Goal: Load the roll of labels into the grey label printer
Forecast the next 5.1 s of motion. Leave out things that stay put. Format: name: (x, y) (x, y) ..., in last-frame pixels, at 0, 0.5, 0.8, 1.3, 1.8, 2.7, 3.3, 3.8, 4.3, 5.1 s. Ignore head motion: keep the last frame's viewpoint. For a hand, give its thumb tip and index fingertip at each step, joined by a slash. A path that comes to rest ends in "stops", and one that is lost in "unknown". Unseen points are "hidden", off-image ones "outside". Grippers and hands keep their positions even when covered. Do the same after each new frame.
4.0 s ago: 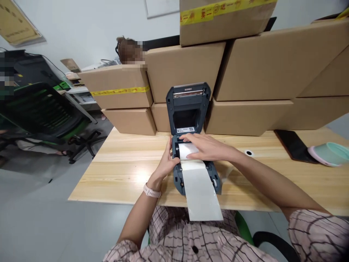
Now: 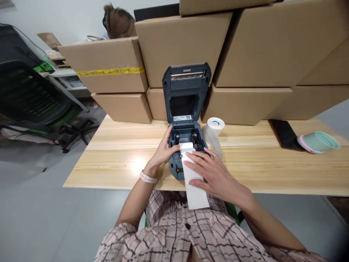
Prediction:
grey label printer: (185, 129) (186, 127) (186, 127) (191, 134) (190, 149) (192, 152) (189, 135) (187, 129) stops
small narrow white label roll: (187, 147) (187, 146) (187, 146) (187, 146) (187, 146) (187, 146) (187, 146) (187, 146) (186, 144) (223, 147)
left hand: (182, 145)/(173, 125) (182, 145)/(176, 126) (183, 145)/(174, 126) (183, 174)/(162, 150) (184, 158)/(167, 141) (180, 188)/(180, 198) (182, 142)/(171, 125) (181, 143)/(171, 124) (179, 144)/(170, 122) (176, 146)/(170, 123)
right hand: (189, 182)/(184, 165) (188, 186)/(183, 164) (216, 147)/(209, 125) (229, 69)/(203, 73) (207, 168)/(196, 157) (199, 177)/(193, 157) (198, 92)/(213, 46) (195, 83)/(205, 47) (186, 140)/(182, 142) (226, 153)/(206, 145)

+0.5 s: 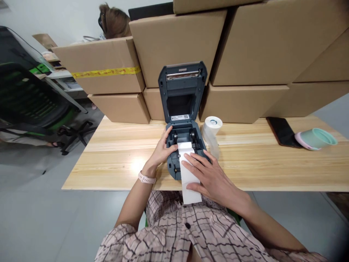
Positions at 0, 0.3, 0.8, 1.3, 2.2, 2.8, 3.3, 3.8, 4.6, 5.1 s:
grey label printer: (183, 127) (183, 127) (188, 134) (188, 149) (189, 152) (186, 135) (184, 129) stops
small narrow white label roll: (185, 146) (185, 146) (185, 146) (185, 146) (185, 146) (185, 146) (185, 146) (184, 144) (219, 146) hidden
left hand: (180, 145)/(173, 126) (181, 145)/(172, 126) (181, 174)/(160, 150) (181, 158)/(164, 141) (178, 188)/(179, 198) (179, 142)/(168, 125) (179, 144)/(168, 125) (177, 145)/(167, 123) (174, 146)/(167, 123) (174, 146)/(168, 123)
right hand: (186, 186)/(180, 164) (212, 147)/(205, 125) (223, 69)/(198, 73) (204, 168)/(194, 157) (197, 177)/(191, 157) (193, 92)/(206, 46) (190, 83)/(199, 47) (184, 140)/(180, 142) (223, 153)/(203, 145) unknown

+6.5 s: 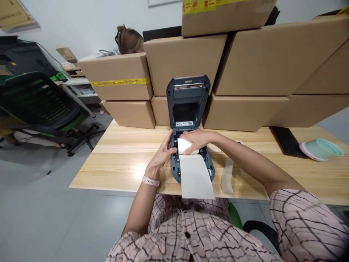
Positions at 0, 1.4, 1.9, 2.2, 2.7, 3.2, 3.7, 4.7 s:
grey label printer: (189, 132) (188, 132) (191, 132) (194, 147) (191, 151) (192, 153) (191, 151) (194, 150)
left hand: (180, 149)/(175, 128) (187, 165)/(169, 143) (189, 166)/(171, 145) (177, 170)/(158, 149) (182, 164)/(165, 146) (178, 184)/(177, 194) (171, 179)/(173, 191) (171, 172)/(169, 152)
right hand: (184, 155)/(181, 141) (206, 164)/(195, 148) (213, 68)/(195, 75) (219, 157)/(200, 145) (206, 178)/(198, 162) (206, 177)/(198, 162) (195, 167)/(193, 162) (228, 177)/(213, 149)

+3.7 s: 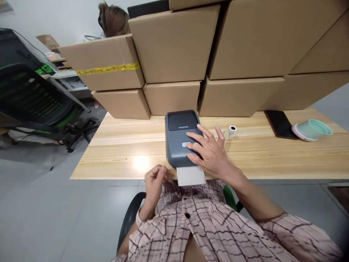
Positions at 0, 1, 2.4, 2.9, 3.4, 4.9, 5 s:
grey label printer: (184, 138) (186, 137) (183, 121) stops
large wide white label roll: hidden hidden (180, 131) (214, 114) (208, 119) (210, 121) (210, 121)
small narrow white label roll: (232, 131) (232, 131) (232, 131) (232, 131) (232, 131) (182, 139) (182, 138)
left hand: (166, 165)/(169, 177) (164, 158)/(163, 140) (172, 140)/(168, 118) stops
right hand: (187, 152)/(186, 148) (217, 159)/(205, 134) (182, 139)/(168, 121) (214, 126)/(198, 94) (209, 126)/(201, 109) (181, 143)/(176, 143) (183, 150)/(178, 150)

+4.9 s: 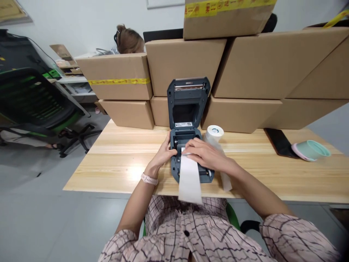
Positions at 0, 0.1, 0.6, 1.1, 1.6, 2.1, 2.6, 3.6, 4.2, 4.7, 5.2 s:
grey label printer: (188, 133) (188, 133) (187, 133) (187, 132) (188, 132) (187, 132) (189, 134) (192, 153) (191, 152) (197, 150) (190, 136)
left hand: (178, 153)/(173, 130) (178, 152)/(175, 130) (178, 152)/(173, 129) (182, 150)/(173, 129) (183, 150)/(173, 130) (184, 149)/(175, 130) (184, 149)/(171, 130) (183, 169)/(167, 153) (195, 198)/(190, 217) (159, 141)/(163, 145) (183, 147)/(171, 131)
right hand: (187, 156)/(181, 155) (189, 164)/(183, 163) (196, 196)/(184, 170) (203, 179)/(188, 174) (203, 180)/(189, 174) (201, 184)/(188, 175) (218, 69)/(199, 74) (204, 168)/(196, 161) (204, 168)/(193, 161) (210, 187)/(207, 154) (198, 89)/(191, 75)

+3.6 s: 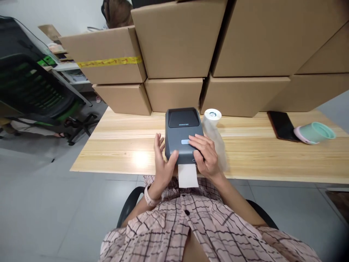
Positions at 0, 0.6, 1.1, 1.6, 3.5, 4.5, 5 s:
grey label printer: (184, 135) (183, 134) (184, 130) (183, 119) (183, 117) stops
large wide white label roll: (212, 119) (212, 119) (212, 119) (212, 119) (212, 119) (191, 126) (180, 129)
small narrow white label roll: (183, 135) (183, 135) (183, 135) (183, 135) (227, 128) (223, 128) (223, 128)
left hand: (175, 151)/(160, 137) (185, 177)/(180, 193) (151, 124)/(156, 128) (177, 131)/(166, 115) (173, 133)/(168, 114) stops
right hand: (195, 150)/(187, 143) (195, 149)/(185, 143) (196, 165)/(193, 134) (187, 63)/(181, 46) (225, 134)/(223, 128) unknown

